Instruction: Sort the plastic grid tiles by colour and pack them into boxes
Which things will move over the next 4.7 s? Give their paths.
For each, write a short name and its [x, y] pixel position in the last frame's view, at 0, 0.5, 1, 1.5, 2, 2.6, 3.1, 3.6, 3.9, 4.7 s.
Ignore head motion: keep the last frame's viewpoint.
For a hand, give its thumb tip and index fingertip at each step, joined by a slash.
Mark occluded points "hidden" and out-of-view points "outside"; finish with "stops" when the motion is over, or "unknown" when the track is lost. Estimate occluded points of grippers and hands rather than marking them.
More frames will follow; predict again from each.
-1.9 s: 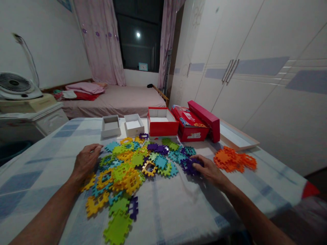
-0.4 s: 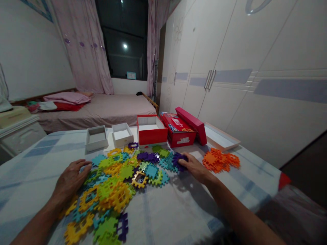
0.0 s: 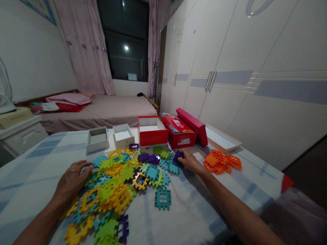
stack of purple grid tiles: [178, 158] [183, 154] [191, 153] [190, 153] [189, 155] stops
purple grid tile: hidden hidden hidden hidden hidden [153, 160] [153, 160] [153, 160] [151, 157] [149, 151]
right hand: [180, 157]/[181, 155] [184, 155]/[184, 144] [192, 152]/[193, 143] [191, 153]/[192, 144] [191, 153]/[193, 144] [203, 163]/[200, 158] [210, 157]/[207, 153] [161, 167]/[150, 157] [157, 160]/[151, 155] [151, 150]/[153, 153]

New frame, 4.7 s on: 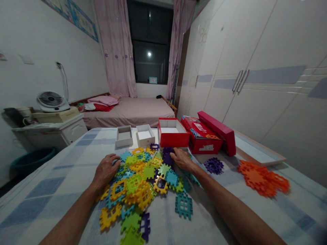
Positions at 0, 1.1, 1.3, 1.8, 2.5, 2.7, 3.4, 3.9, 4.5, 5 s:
purple grid tile: [169, 153] [208, 161] [206, 161] [203, 160] hidden hidden hidden hidden hidden hidden
solid purple tile: [168, 160] [168, 160] [168, 160] [168, 160] [204, 160] [209, 162] hidden hidden hidden hidden
small bunch of purple tiles: hidden hidden hidden hidden [169, 166] [169, 166] [171, 158] [208, 154] [205, 161] hidden
right hand: [172, 153]/[173, 156] [212, 152]/[212, 151] [187, 156]/[185, 151] [168, 165]/[165, 154] [205, 151]/[202, 147] [178, 162]/[174, 156] [174, 162]/[172, 157] [211, 153]/[210, 151] [161, 183]/[158, 168] [153, 179]/[156, 169]

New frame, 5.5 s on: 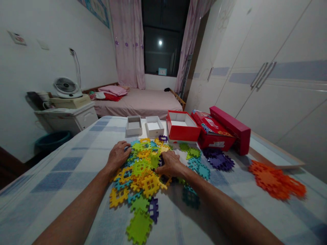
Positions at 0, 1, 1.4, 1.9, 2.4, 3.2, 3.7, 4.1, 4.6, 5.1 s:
bunch of purple grid tiles: [163, 174] [170, 178] [168, 178] [176, 153] [196, 155] [224, 158] hidden hidden hidden hidden
bunch of teal grid tiles: [199, 168] [199, 168] [199, 168] [199, 168] [199, 168] [199, 168] [196, 160] [195, 164] [195, 166] [206, 177]
right hand: [156, 171]/[161, 160] [177, 177]/[173, 172] [171, 181]/[167, 171] [177, 151]/[178, 147] unknown

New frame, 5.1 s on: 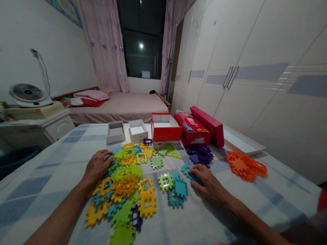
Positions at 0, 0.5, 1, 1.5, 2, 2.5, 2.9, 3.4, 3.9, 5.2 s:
teal four-pane grid tile: [176, 198] [176, 198] [176, 198] [176, 198] [176, 198] [176, 197] [176, 179] [173, 181] [163, 186] [219, 186]
solid teal tile: [180, 188] [180, 188] [180, 188] [180, 188] [180, 188] [177, 184] [182, 176] [179, 179] [164, 187] [221, 184]
bunch of teal grid tiles: [189, 173] [195, 178] [195, 178] [193, 175] [214, 179] [219, 185] stops
green four-pane grid tile: [166, 182] [166, 182] [166, 182] [166, 182] [166, 182] [166, 182] [173, 169] [167, 173] [152, 180] [152, 180]
right hand: [192, 181]/[187, 174] [204, 169]/[203, 162] [203, 148]/[201, 143] [196, 182]/[190, 174] [208, 179]/[206, 173] [174, 205]/[173, 177] [185, 182]/[180, 170] [179, 182]/[175, 177] [168, 187]/[162, 179] [224, 174]/[223, 168]

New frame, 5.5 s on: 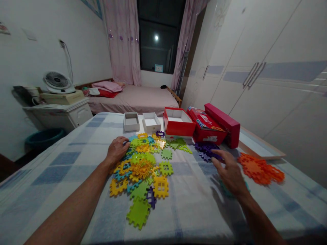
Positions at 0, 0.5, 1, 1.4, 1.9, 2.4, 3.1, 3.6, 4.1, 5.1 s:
purple open frame tile: [160, 133] [158, 133] [158, 143] [160, 145] [198, 144] [193, 145] hidden hidden hidden hidden
left hand: [128, 143]/[129, 142] [128, 143]/[130, 142] [128, 143]/[129, 142] [129, 143]/[129, 142] [129, 143]/[130, 142] [141, 147]/[143, 146] stops
right hand: [213, 159]/[211, 152] [159, 138]/[156, 135] [161, 144]/[157, 142] [161, 148]/[158, 144] [197, 142]/[195, 139] [157, 142]/[155, 137] [160, 145]/[161, 141] [156, 146]/[156, 141] [160, 148]/[159, 146] [149, 142]/[149, 139]

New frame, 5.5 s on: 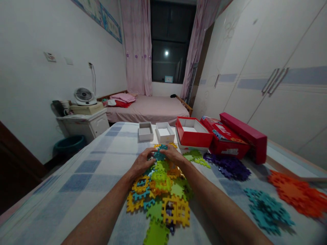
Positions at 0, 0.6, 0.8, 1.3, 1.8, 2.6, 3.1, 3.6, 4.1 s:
handful of teal tiles: [161, 152] [214, 175] [243, 198] [244, 201] stops
left hand: [155, 160]/[159, 151] [158, 159]/[156, 155] [158, 159]/[157, 156] [158, 159]/[157, 157] [156, 158]/[157, 156] [144, 150]/[147, 148] [156, 161]/[156, 155] [153, 163]/[157, 157] [152, 161]/[154, 160]
right hand: [160, 152]/[160, 152] [216, 170]/[210, 159] [243, 192]/[234, 179] [237, 189]/[232, 178] [181, 169]/[177, 161] [160, 172]/[160, 170] [165, 170]/[164, 167] [166, 166]/[165, 165] [176, 158]/[173, 158]

